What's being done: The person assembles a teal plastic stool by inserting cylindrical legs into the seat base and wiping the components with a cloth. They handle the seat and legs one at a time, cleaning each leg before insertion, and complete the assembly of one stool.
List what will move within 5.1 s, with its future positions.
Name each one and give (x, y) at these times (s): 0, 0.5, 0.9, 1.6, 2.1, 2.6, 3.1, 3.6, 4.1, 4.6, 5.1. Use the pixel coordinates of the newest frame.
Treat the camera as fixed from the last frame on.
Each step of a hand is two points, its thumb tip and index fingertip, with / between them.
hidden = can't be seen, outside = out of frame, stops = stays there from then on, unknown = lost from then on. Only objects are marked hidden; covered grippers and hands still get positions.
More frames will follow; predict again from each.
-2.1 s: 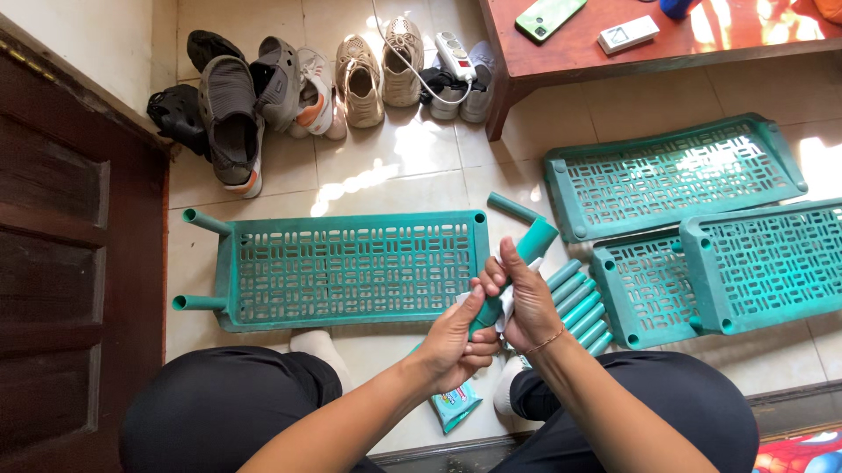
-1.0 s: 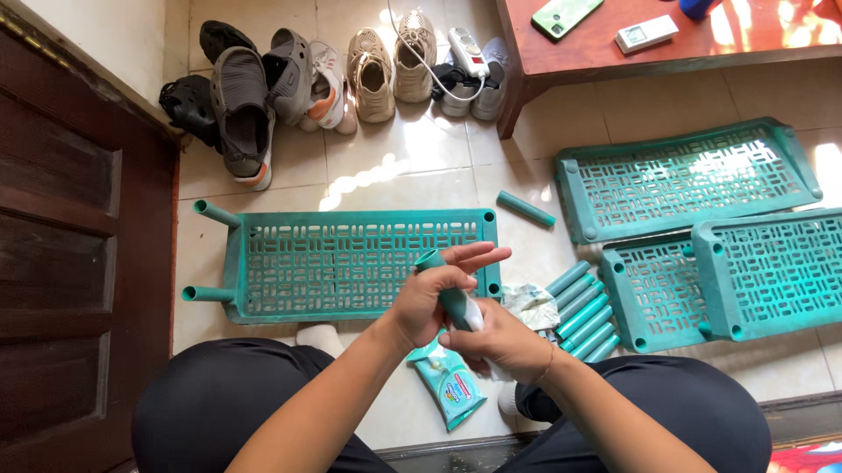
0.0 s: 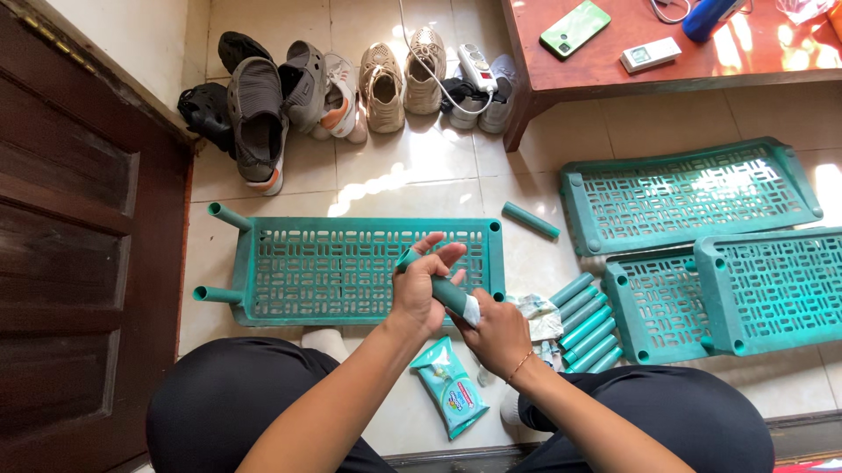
teal perforated plastic panel: (368, 271) (368, 271) (368, 271) (368, 271) (368, 271) (368, 271) (368, 271) (368, 271) (375, 264) (358, 224) (310, 184)
teal plastic leg tube: (447, 292) (440, 296) (422, 273) (445, 301) (453, 297) (463, 278) (512, 298) (512, 316) (519, 307) (542, 221) (573, 157)
white wet wipe: (471, 310) (486, 393) (488, 306) (487, 357) (496, 351) stops
blue and white patterned cloth: (539, 319) (539, 319) (539, 319) (539, 319) (528, 304) (533, 334) stops
left hand: (446, 271)/(442, 236) (436, 273)/(450, 230) (419, 243)/(418, 204) (466, 270)/(460, 273) (460, 282)/(448, 272) (462, 296)/(429, 253) (459, 293)/(429, 258) (458, 294)/(437, 270) (457, 292)/(443, 275) (438, 242)/(426, 221) (350, 191)/(305, 147)
right hand: (455, 319)/(467, 312) (448, 340)/(462, 349) (490, 284)/(477, 309) (477, 353)/(479, 345) (517, 333)/(519, 324) (467, 271)/(465, 252) (520, 273)/(524, 275) (510, 271)/(513, 277) (480, 268)/(503, 282) (471, 204)/(497, 206) (433, 125)/(460, 79)

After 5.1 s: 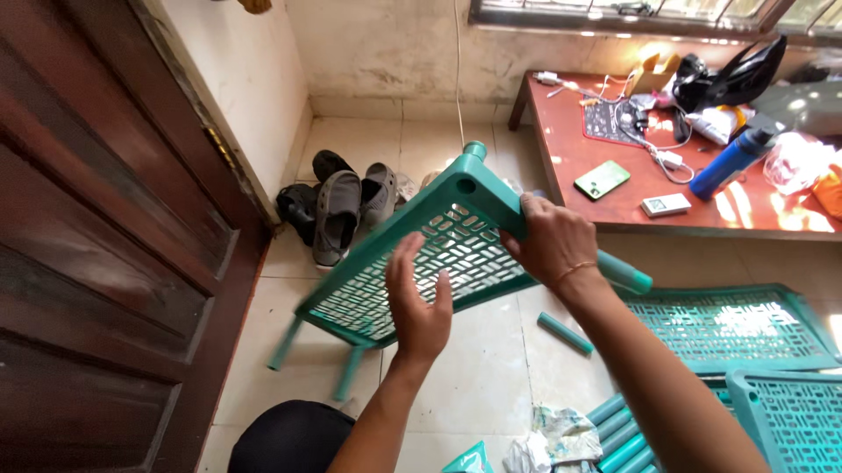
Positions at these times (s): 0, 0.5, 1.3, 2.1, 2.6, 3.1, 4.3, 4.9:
teal perforated plastic panel: (428, 263) (470, 297) (463, 274) (499, 252) (510, 249) (516, 243) (536, 254) (534, 252)
teal plastic leg tube: (605, 267) (635, 245) (609, 342) (590, 341) (599, 348) (590, 354) (610, 367) (595, 358)
left hand: (443, 271)/(420, 238) (423, 282)/(384, 210) (460, 276)/(396, 232) (506, 325)/(435, 256) (512, 332)/(444, 265) (517, 336)/(449, 270) (536, 350)/(469, 279) (529, 341)/(461, 262)
right hand: (501, 233)/(524, 205) (519, 255)/(508, 206) (573, 313)/(573, 276) (601, 372)/(636, 353) (606, 370)/(636, 346) (611, 392)/(638, 370) (618, 390)/(639, 333) (612, 384)/(627, 348)

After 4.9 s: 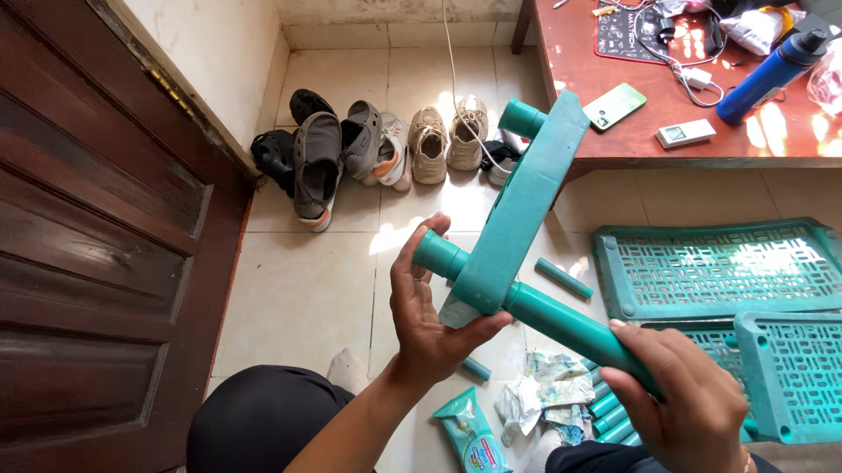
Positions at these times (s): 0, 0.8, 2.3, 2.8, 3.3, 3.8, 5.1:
teal perforated plastic panel: (516, 214) (520, 224) (532, 238) (529, 236) (538, 240) (534, 236) (546, 247)
teal plastic leg tube: (585, 335) (590, 337) (583, 343) (582, 337) (584, 344) (591, 344) (612, 367)
left hand: (507, 320)/(426, 230) (521, 335)/(430, 248) (528, 347)/(438, 252) (531, 337)/(445, 250) (529, 338)/(444, 251) (529, 338)/(441, 253) (541, 345)/(450, 256)
right hand: (604, 365)/(624, 325) (586, 349)/(628, 317) (579, 361)/(576, 358) (586, 357)/(617, 317) (569, 374)/(603, 353) (591, 348)/(586, 357) (619, 346)/(617, 387)

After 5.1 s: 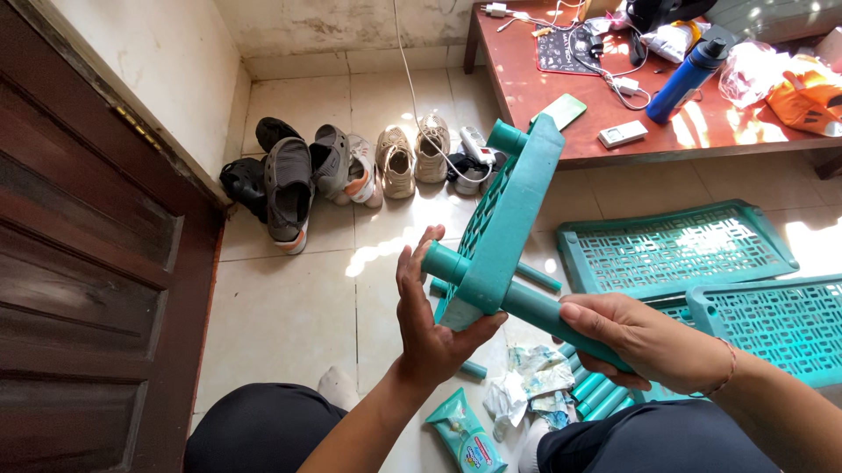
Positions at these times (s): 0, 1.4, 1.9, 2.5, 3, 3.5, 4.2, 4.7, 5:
teal perforated plastic panel: (500, 226) (475, 219) (471, 214) (495, 227) (439, 279) (420, 286) (383, 306) (373, 308) (370, 306)
teal plastic leg tube: (568, 326) (538, 321) (528, 308) (503, 176) (561, 193) (525, 211) (492, 237) (487, 242) (485, 241)
left hand: (505, 313)/(419, 242) (460, 298)/(386, 235) (459, 281)/(381, 220) (405, 256)/(341, 237) (427, 262)/(378, 237) (438, 286)/(399, 259) (432, 307)/(403, 285) (439, 304)/(424, 290) (441, 303)/(429, 291)
right hand: (571, 306)/(575, 343) (543, 285)/(582, 220) (480, 218)/(457, 177) (552, 175)/(576, 138) (555, 232)/(558, 229) (519, 254)/(525, 255) (481, 281)/(489, 279) (480, 287)/(486, 276) (502, 271)/(505, 269)

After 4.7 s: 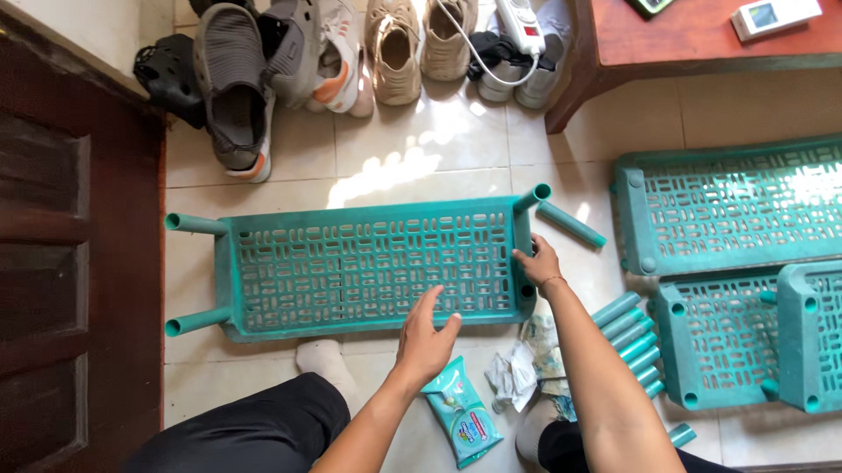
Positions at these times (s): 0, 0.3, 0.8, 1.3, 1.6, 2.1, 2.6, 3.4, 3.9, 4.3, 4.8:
teal plastic leg tube: (572, 225) (572, 225) (570, 222) (569, 226) (596, 253) (506, 339) (496, 327) (498, 417) (510, 453) outside (499, 431)
blue and white patterned cloth: (549, 357) (549, 357) (549, 357) (549, 357) (549, 357) (549, 357) (560, 351) (519, 464) outside outside outside
left hand: (456, 316)/(437, 286) (459, 317)/(443, 290) (459, 320)/(446, 294) (460, 320)/(447, 297) (470, 325)/(457, 299) (501, 381)/(488, 356) (495, 368)/(480, 352) outside/(518, 454) outside outside (454, 435)/(517, 470)
right hand: (512, 252)/(522, 235) (545, 233)/(549, 228) (586, 246)/(592, 225) (580, 247)/(593, 237) (596, 250)/(613, 249) (538, 321)/(530, 322) (578, 344)/(595, 339) outside (520, 467)/(543, 401) (584, 440)/(534, 444) (555, 410)/(503, 410)

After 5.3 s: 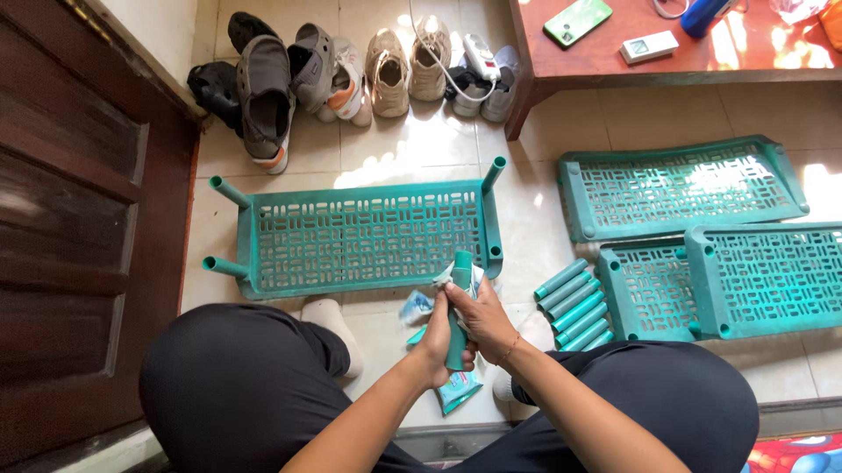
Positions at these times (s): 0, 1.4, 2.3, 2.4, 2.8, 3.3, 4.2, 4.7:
teal plastic leg tube: (459, 310) (426, 285) (428, 291) (428, 293) (435, 284) (432, 286) (434, 283) (442, 291)
white wet wipe: (480, 310) (480, 310) (480, 310) (480, 310) (480, 310) (473, 297) (457, 254) (477, 291)
blue and white patterned cloth: (441, 289) (446, 333) (580, 318) (582, 316) (550, 311) stops
left hand: (438, 286)/(469, 315) (435, 256)/(437, 257) (430, 273)/(423, 268) (429, 279)/(422, 269) (443, 271)/(436, 257) (446, 281)/(443, 278) (459, 273)/(450, 274) (468, 288)/(451, 282)
right hand: (449, 283)/(450, 269) (429, 324)/(427, 308) (525, 289)/(549, 272) (528, 297)/(553, 273) (478, 308)/(479, 305) (474, 297)/(483, 296) (472, 256)/(467, 243) (500, 283)/(493, 270)

